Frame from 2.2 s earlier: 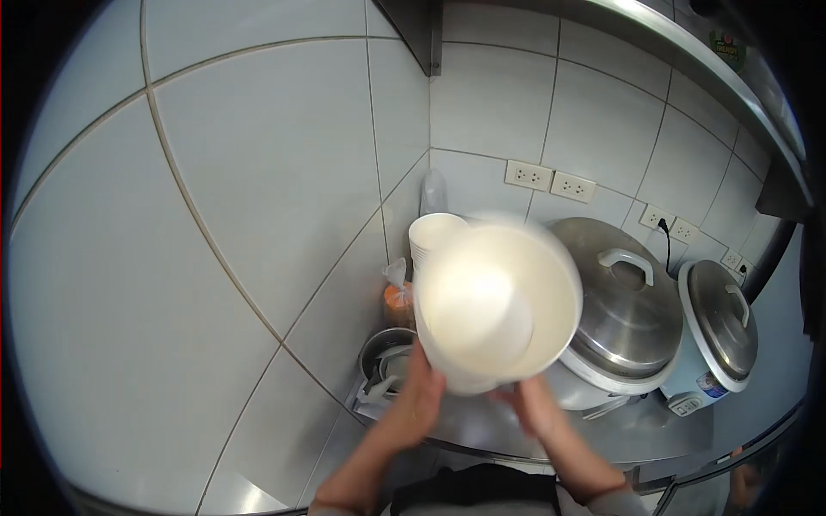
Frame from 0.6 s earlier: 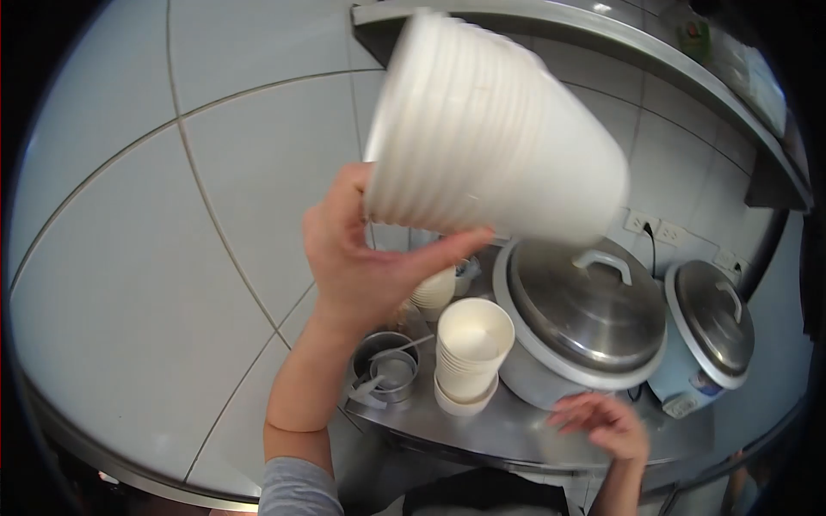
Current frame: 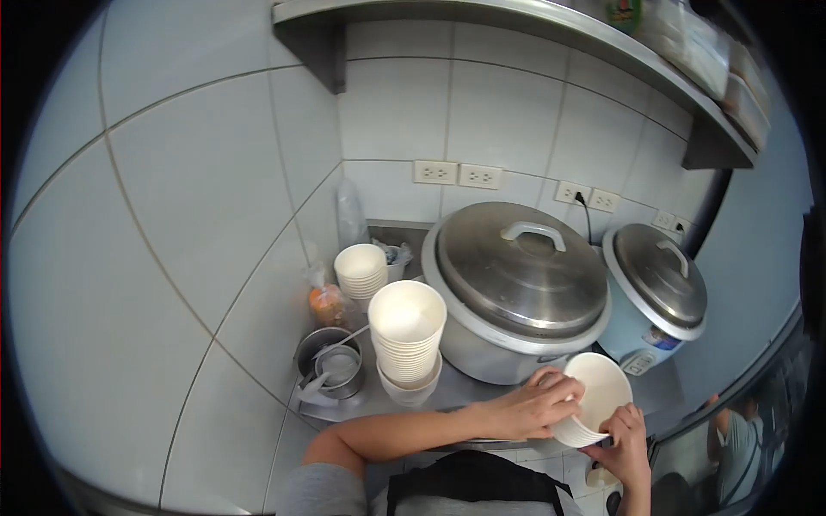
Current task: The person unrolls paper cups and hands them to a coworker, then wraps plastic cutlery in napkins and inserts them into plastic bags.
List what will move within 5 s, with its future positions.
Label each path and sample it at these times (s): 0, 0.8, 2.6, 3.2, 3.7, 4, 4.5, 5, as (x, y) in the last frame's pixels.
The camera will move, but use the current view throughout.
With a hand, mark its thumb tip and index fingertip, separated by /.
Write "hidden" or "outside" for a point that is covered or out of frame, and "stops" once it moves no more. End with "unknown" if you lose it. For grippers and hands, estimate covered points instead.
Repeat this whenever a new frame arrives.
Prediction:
tall stack of white paper cups: (408, 341) (411, 333) (336, 220) (336, 220) hidden hidden hidden hidden
short stack of white paper cups: (592, 400) (596, 387) (596, 387) (565, 439) outside hidden hidden hidden
left hand: (554, 434)/(578, 410) (397, 368)/(376, 358) (352, 306)/(354, 308) (519, 499)/(509, 496) outside unknown
right hand: (587, 454)/(603, 427) (516, 437)/(524, 416) (636, 384)/(625, 385) (595, 414)/(580, 413) outside unknown

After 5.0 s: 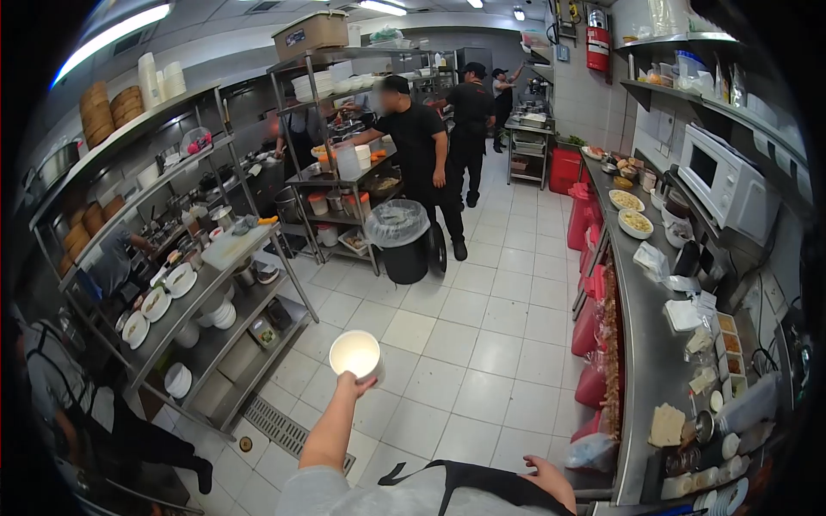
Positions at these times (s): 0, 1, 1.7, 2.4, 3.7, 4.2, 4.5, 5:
short stack of white paper cups: (356, 357) (410, 232) (431, 201) (444, 197) (492, 94) hidden hidden hidden
left hand: (354, 369)/(355, 367) (410, 239)/(410, 243) (430, 206)/(430, 210) (444, 201)/(442, 204) (476, 123)/(478, 116) unknown
right hand: (517, 478)/(526, 460) (569, 369)/(574, 365) (550, 377)/(554, 376) (555, 378)/(558, 378) (549, 371)/(549, 375) unknown

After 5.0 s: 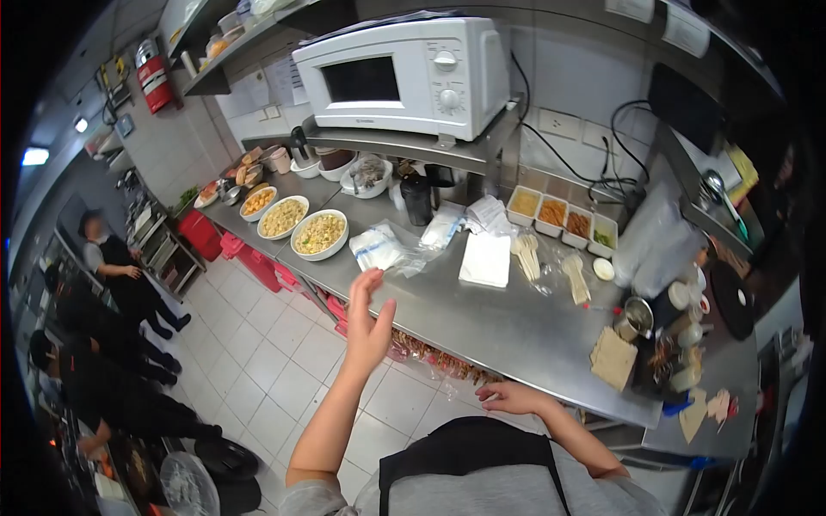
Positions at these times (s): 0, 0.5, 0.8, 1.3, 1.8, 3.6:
blue-striped pack of plastic bags: (378, 248) (376, 246) (386, 238) (394, 216) (445, 223) (437, 232)
left hand: (387, 304)/(379, 279) (368, 258)/(351, 266) (381, 254)/(367, 247) (385, 228)/(381, 215) (431, 226)/(422, 217) (474, 268)/(485, 272)
right hand: (483, 406)/(478, 394) (406, 284)/(405, 265) (408, 267)/(409, 251) (444, 281)/(443, 280) (535, 279)/(534, 274) (490, 320)/(487, 326)

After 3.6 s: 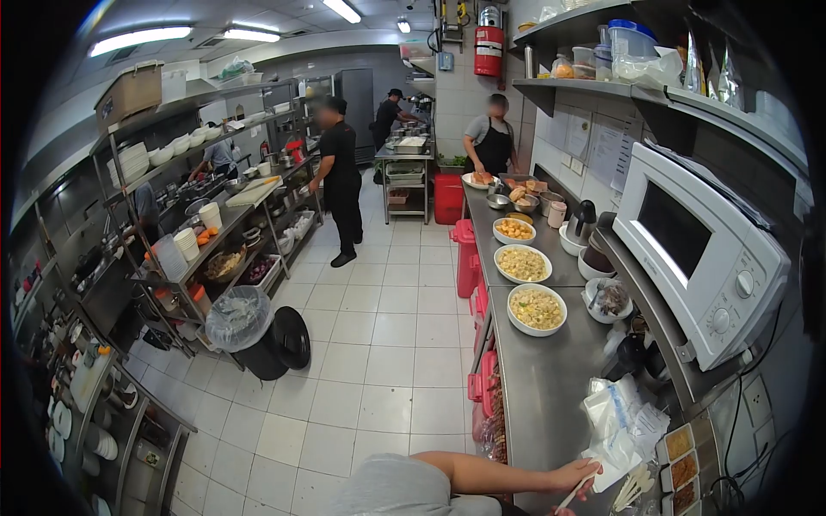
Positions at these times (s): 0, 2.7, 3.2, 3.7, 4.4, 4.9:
plastic spoon and fork set: (576, 491) hidden hidden hidden (561, 483) (613, 485)

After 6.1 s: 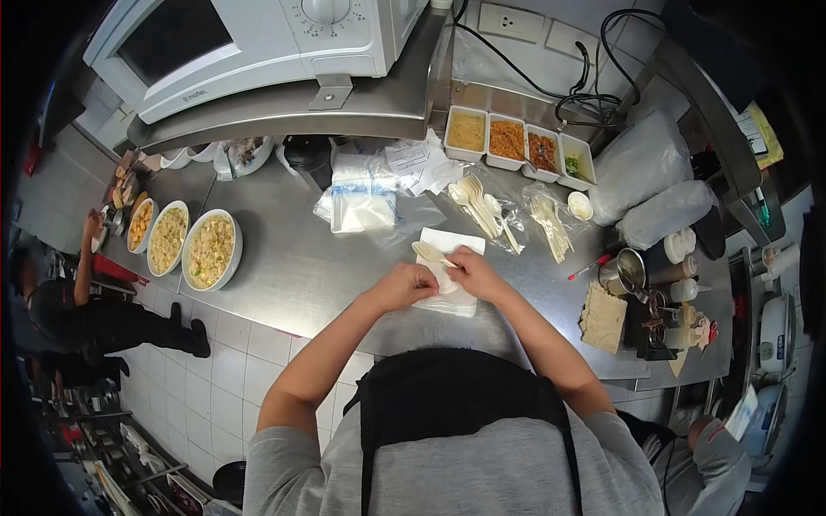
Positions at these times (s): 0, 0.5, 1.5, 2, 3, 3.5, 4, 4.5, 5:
stack of white napkins: (449, 272) (430, 276) (432, 277) (439, 288) stops
plastic spoon and fork set: (436, 257) (472, 245) (431, 261) (420, 276) (405, 264) (410, 252) (442, 299) (431, 273) (432, 272)
single white napkin: hidden hidden hidden hidden (433, 280) (431, 274) (446, 304) (433, 282) (434, 281)
left hand: (431, 293)/(433, 289) (449, 296)/(449, 283) (424, 296)/(424, 294) (432, 305)/(430, 303) (438, 247)/(436, 244) (400, 242)/(407, 229) (431, 292)/(438, 281) (426, 284)/(428, 271) (417, 284)/(416, 266)
right hand: (449, 273)/(443, 261) (475, 264)/(466, 256) (439, 278)/(434, 270) (442, 286)/(432, 274) (440, 302)/(429, 288) (445, 274)/(435, 252) (453, 296)/(436, 287) (449, 288)/(449, 271) (448, 303)/(454, 297)

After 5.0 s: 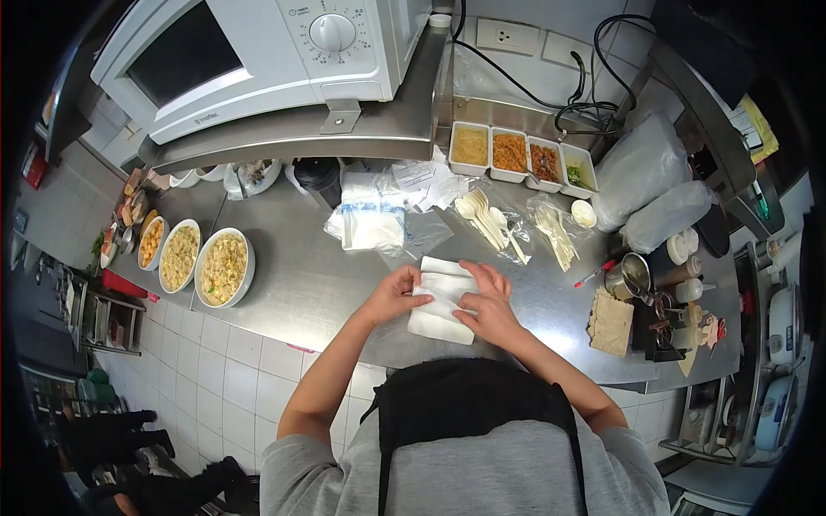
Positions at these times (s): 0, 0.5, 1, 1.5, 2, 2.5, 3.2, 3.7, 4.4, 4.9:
blue-striped pack of plastic bags: (373, 213) (373, 213) (373, 213) (373, 213) (373, 213) (377, 207) (351, 225) stops
plastic spoon and fork set: (441, 285) (440, 291) (453, 305) (616, 347) (606, 360) (521, 326) (457, 322) (468, 338) (417, 339) hidden
single white napkin: (444, 294) (440, 296) (449, 311) (622, 351) (614, 367) (533, 327) (471, 324) (479, 336) (430, 335) (412, 299)
clear plastic bag: hidden hidden hidden hidden hidden hidden (366, 227) (334, 283) (327, 284) (387, 317)
left hand: (428, 297)/(426, 280) (423, 291)/(425, 289) (437, 301)/(432, 275) (553, 307)/(568, 292) (601, 332)/(602, 322) (353, 197)/(336, 203) (374, 273)/(381, 267) (384, 291)/(363, 286) (373, 300)/(362, 296) (402, 317)/(399, 317)
right hand: (458, 315)/(464, 309) (456, 315)/(457, 304) (463, 332)/(452, 324) (616, 364)/(615, 351) (610, 377)/(610, 366) (539, 340)/(531, 332) (475, 331)/(467, 325) (483, 343)/(475, 338) (429, 340)/(424, 336) (408, 310)/(407, 305)

